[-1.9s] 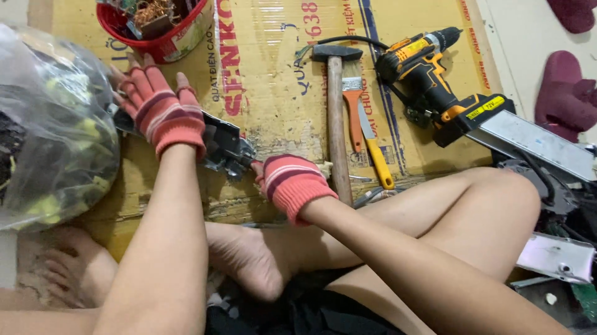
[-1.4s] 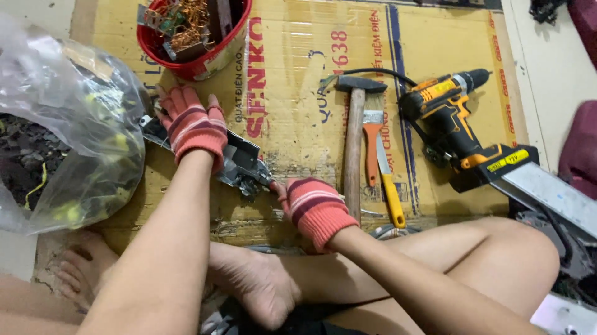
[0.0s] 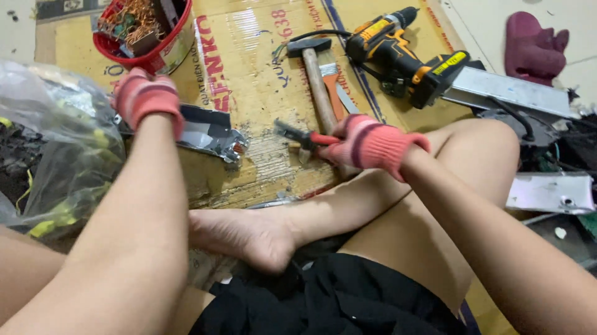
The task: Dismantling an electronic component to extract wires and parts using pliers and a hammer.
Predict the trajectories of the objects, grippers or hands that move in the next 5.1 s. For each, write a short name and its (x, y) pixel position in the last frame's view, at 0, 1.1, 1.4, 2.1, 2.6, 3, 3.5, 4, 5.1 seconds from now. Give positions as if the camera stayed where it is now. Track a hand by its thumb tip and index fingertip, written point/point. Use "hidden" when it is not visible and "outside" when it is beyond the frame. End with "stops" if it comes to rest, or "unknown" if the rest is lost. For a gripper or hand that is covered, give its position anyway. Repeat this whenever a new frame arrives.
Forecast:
dark grey casing panel: (188, 126) (190, 58) (170, 67) (153, 68) (163, 79) (162, 72) (209, 47) (196, 37) (177, 39)
red-handled pliers: (315, 139) (325, 161) (287, 160) (268, 169) (270, 158) (264, 167) (262, 177) (293, 172) (263, 160)
left hand: (164, 79)/(152, 85) (167, 43)/(164, 35) (164, 58)/(160, 52) (143, 66)/(140, 66) (135, 75)/(135, 79) (137, 79)/(136, 72) (182, 47)/(175, 41) (148, 14)/(131, 3) (140, 35)/(132, 31)
right hand: (326, 155)/(332, 155) (318, 183)/(300, 170) (287, 190)/(269, 172) (280, 203)/(261, 186) (284, 186)/(277, 170) (266, 214)/(269, 192) (273, 208)/(268, 194) (310, 191)/(299, 184) (281, 181)/(280, 182)

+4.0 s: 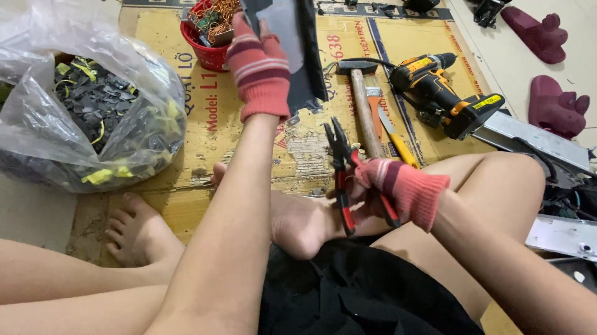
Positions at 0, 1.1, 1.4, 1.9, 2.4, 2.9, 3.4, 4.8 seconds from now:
dark grey casing panel: (289, 45) (279, 41) (233, 66) (251, 90) (249, 91) (252, 79) (280, 53) (249, 74)
red-handled pliers: (350, 166) (324, 152) (318, 159) (317, 159) (312, 171) (313, 177) (309, 172) (327, 175)
left hand: (261, 20)/(249, 10) (253, 33)/(248, 29) (211, 68)/(204, 74) (221, 75)/(216, 86) (229, 90)/(222, 96) (227, 74)/(228, 82) (257, 41)/(260, 53) (229, 73)/(228, 73)
right hand: (364, 185)/(353, 178) (338, 172)/(334, 174) (337, 189)/(321, 179) (333, 183)/(312, 174) (319, 190)/(315, 189) (313, 201)/(312, 196) (312, 186)/(310, 196) (331, 192)/(327, 193)

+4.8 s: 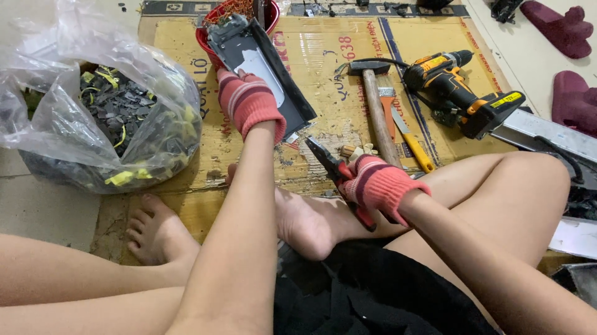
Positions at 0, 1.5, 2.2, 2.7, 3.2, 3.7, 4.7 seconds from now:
dark grey casing panel: (261, 74) (265, 82) (265, 72) (282, 70) (269, 64) (282, 59) (296, 62)
red-handled pliers: (340, 174) (335, 197) (343, 183) (335, 175) (331, 176) stops
left hand: (242, 74)/(240, 75) (241, 62)/(242, 66) (243, 61)/(245, 63) (257, 62)/(254, 60) (247, 57)/(239, 54) (265, 53)/(257, 57) (276, 47)/(281, 60)
right hand: (344, 191)/(339, 191) (347, 223)/(349, 215) (342, 193)/(327, 200) (332, 184)/(331, 194) (334, 191)/(332, 199) (328, 179)/(333, 193) (331, 177)/(334, 192)

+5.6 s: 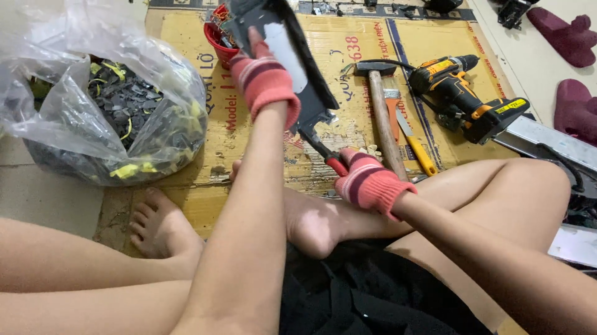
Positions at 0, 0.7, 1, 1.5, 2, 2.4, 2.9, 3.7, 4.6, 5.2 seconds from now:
dark grey casing panel: (285, 61) (263, 80) (267, 82) (262, 57) (258, 81) (260, 77) (287, 65) (300, 65) (271, 86) (261, 80)
red-handled pliers: (334, 162) (332, 160) (335, 162) (324, 150) (317, 166) (330, 178) (349, 165) (348, 157) (343, 159) (356, 163)
left hand: (246, 29)/(265, 61) (234, 52)/(232, 82) (230, 60)/(241, 86) (218, 31)/(234, 57) (217, 61)/(230, 81) (221, 51)/(237, 73) (260, 37)/(262, 49) (277, 43)/(276, 55) (235, 52)/(245, 70) (239, 111)/(247, 123)
right hand: (341, 179)/(340, 178) (347, 185)/(344, 169) (346, 181)/(353, 172) (332, 175)/(332, 171) (325, 191)/(338, 163) (340, 202)/(345, 211) (353, 176)/(353, 178) (350, 180)/(339, 175) (346, 188)/(338, 163) (357, 189)/(362, 200)

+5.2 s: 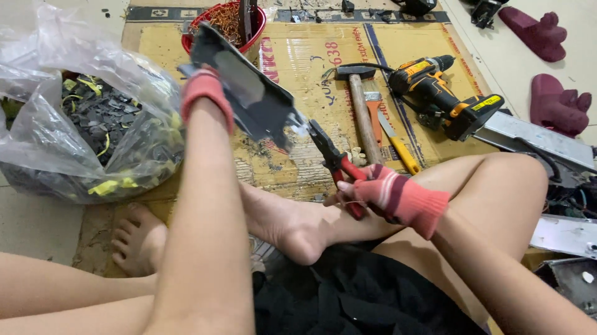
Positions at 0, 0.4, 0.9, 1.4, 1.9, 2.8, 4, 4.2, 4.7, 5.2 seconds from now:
dark grey casing panel: (244, 86) (239, 79) (247, 74) (250, 77) (246, 82) (260, 92) (251, 75) (254, 81) (240, 83) (252, 82)
red-handled pliers: (340, 164) (323, 162) (315, 157) (317, 162) (315, 171) (314, 185) (312, 163) (314, 170) (327, 164) (334, 163)
left hand: (225, 118)/(233, 129) (212, 54)/(225, 71) (204, 50)/(217, 66) (207, 54)/(218, 72) (197, 63)/(217, 85) (222, 62)/(229, 87) (211, 44)/(227, 70) (216, 54)/(225, 67) (195, 64)/(209, 78) (212, 54)/(224, 79)
right hand: (342, 189)/(347, 200) (334, 192)/(330, 194) (318, 180)/(323, 186) (328, 186)/(332, 177) (328, 205)/(330, 188) (334, 209)/(321, 195) (330, 185)/(329, 188) (336, 196)/(322, 190) (338, 189)/(326, 186) (342, 190)/(332, 187)

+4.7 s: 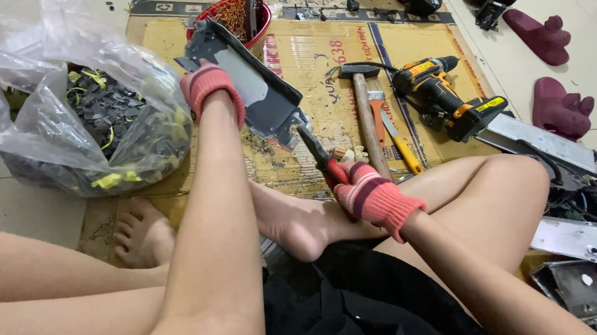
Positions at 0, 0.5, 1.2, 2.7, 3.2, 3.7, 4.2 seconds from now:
dark grey casing panel: (244, 82) (256, 81) (254, 85) (258, 92) (249, 92) (267, 88) (252, 116)
red-handled pliers: (330, 166) (338, 164) (332, 166) (316, 170) (354, 156) (328, 150) (318, 133)
left hand: (199, 62)/(214, 76) (218, 52)/(228, 78) (216, 56)/(230, 80) (234, 64)/(230, 78) (258, 101)/(243, 102) (273, 130)/(259, 119) (242, 125)/(257, 128)
right hand: (340, 190)/(329, 187) (345, 192)/(335, 188) (338, 190)/(336, 193) (326, 199)/(315, 183) (361, 185)/(344, 160) (344, 165)/(344, 165) (316, 143)/(331, 152)

